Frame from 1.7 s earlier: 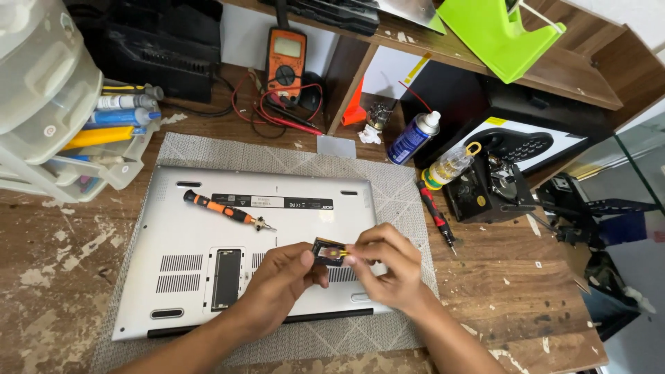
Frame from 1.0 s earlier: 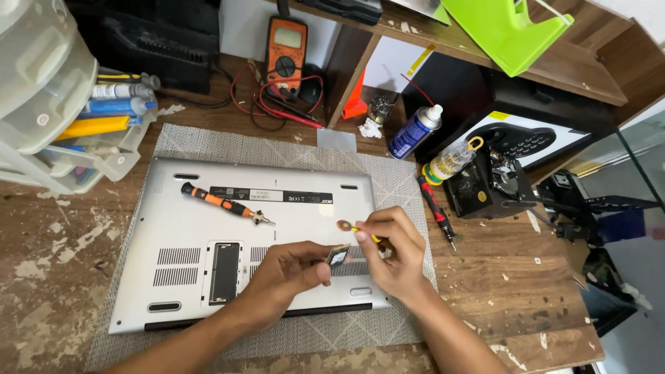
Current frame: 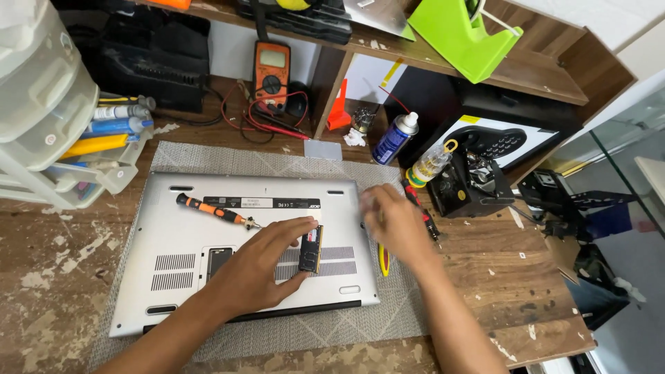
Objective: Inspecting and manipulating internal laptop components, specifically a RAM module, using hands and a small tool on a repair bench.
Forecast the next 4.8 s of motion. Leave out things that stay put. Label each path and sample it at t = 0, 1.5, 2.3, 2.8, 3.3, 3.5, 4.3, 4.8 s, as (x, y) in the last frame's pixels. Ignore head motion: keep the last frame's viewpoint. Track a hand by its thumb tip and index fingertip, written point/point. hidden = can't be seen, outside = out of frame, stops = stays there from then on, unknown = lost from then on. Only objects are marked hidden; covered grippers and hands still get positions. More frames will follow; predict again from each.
black RAM module: (311, 248) (233, 251) (217, 266) (213, 275) stops
left hand: (306, 275)/(314, 225) (198, 251)/(228, 210) (194, 300)/(220, 231) (206, 314)/(233, 236) (209, 311)/(234, 236) stops
right hand: (378, 213)/(363, 202) (249, 252)/(247, 239) (226, 277)/(227, 239) (215, 281)/(218, 254) (215, 279)/(217, 249) (214, 280)/(218, 250) (211, 280)/(219, 247) (220, 286)/(223, 262)

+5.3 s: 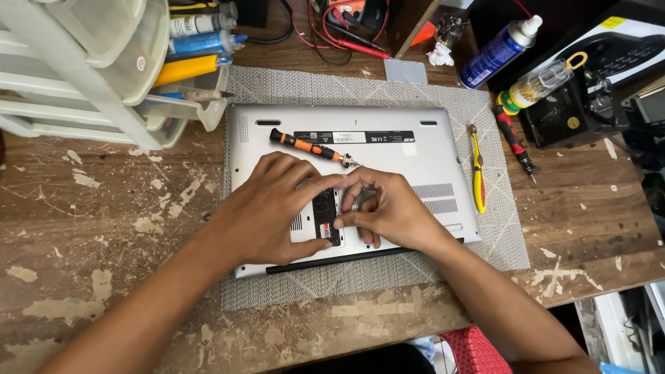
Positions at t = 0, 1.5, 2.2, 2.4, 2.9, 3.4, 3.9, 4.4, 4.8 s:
left hand: (330, 251)/(348, 179) (326, 233)/(324, 216) (326, 234)/(325, 214) (325, 234)/(324, 214) (326, 233)/(319, 217) (325, 233)/(322, 218) (326, 237)/(324, 212) (326, 237)/(324, 213) (327, 234)/(328, 206)
right hand: (333, 226)/(334, 196) (334, 228)/(346, 212) stops

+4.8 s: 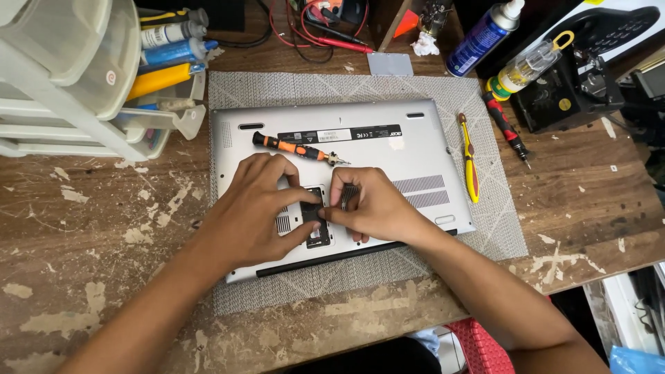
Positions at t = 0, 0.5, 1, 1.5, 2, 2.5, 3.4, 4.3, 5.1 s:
yellow toothbrush: (470, 157) (470, 157) (470, 157) (470, 157) (470, 157) (470, 157) (466, 137) (357, 187) (357, 189)
left hand: (316, 233)/(316, 205) (315, 245)/(313, 198) (318, 251)/(311, 205) (320, 251)/(314, 209) (330, 213)/(335, 192) (434, 180)/(429, 178) (460, 187)/(465, 151) (311, 159)/(323, 157) (310, 161)/(322, 160)
right hand: (320, 216)/(334, 212) (324, 214)/(340, 211) (325, 216)/(338, 213) (325, 217)/(336, 214) (344, 223)/(346, 215) (437, 182)/(437, 174) (475, 149)/(468, 137) (343, 191)/(339, 194) (348, 191)/(345, 192)

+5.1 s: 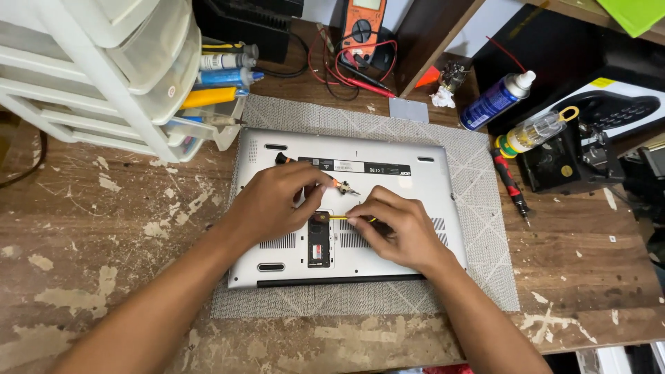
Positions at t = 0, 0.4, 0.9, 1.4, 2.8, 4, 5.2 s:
yellow toothbrush: (359, 219) (353, 225) (356, 225) (358, 228) (360, 228) (357, 292) (361, 244)
right hand: (351, 220)/(348, 220) (345, 228)/(340, 228) (351, 231)/(347, 230) (354, 231)/(348, 229) (352, 233)/(346, 229) (339, 277)/(341, 277) (349, 247)/(342, 245)

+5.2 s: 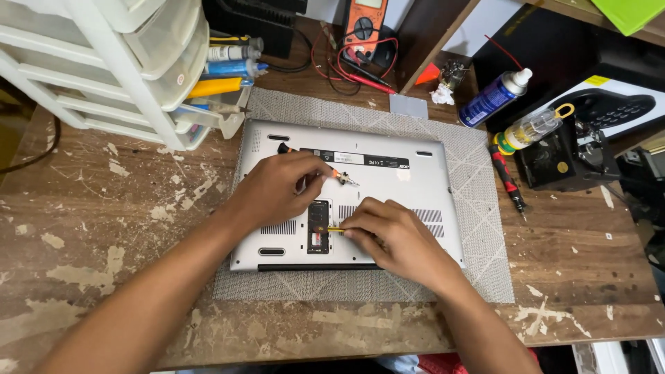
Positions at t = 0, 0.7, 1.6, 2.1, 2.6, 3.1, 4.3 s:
yellow toothbrush: (359, 232) (361, 226) (359, 234) (364, 230) (361, 206) (360, 206) (359, 212)
right hand: (349, 234)/(341, 233) (354, 233)/(345, 234) (345, 246)/(337, 249) (359, 236)/(351, 234) (352, 212)/(345, 211) (350, 211)/(340, 213) (346, 217)/(342, 217)

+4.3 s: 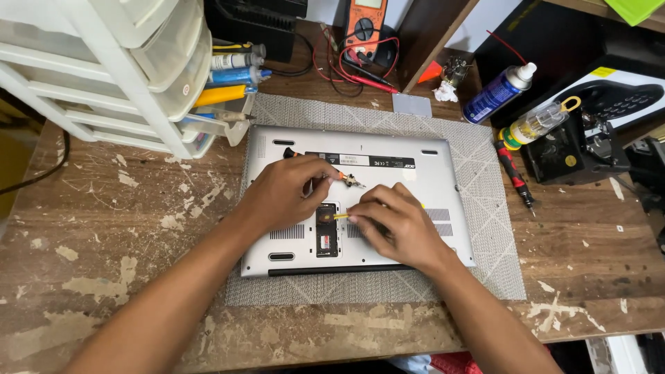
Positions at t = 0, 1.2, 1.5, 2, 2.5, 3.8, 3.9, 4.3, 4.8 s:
yellow toothbrush: (367, 213) (366, 218) (372, 217) (378, 209) (376, 218) (367, 239) (368, 239) (363, 230) (366, 230)
right hand: (354, 219)/(350, 219) (351, 226)/(346, 226) (358, 226)/(354, 227) (366, 211)/(362, 208) (362, 225)/(360, 228) (354, 252)/(353, 255) (353, 250)/(352, 253) (350, 238)/(347, 239) (354, 238)/(349, 237)

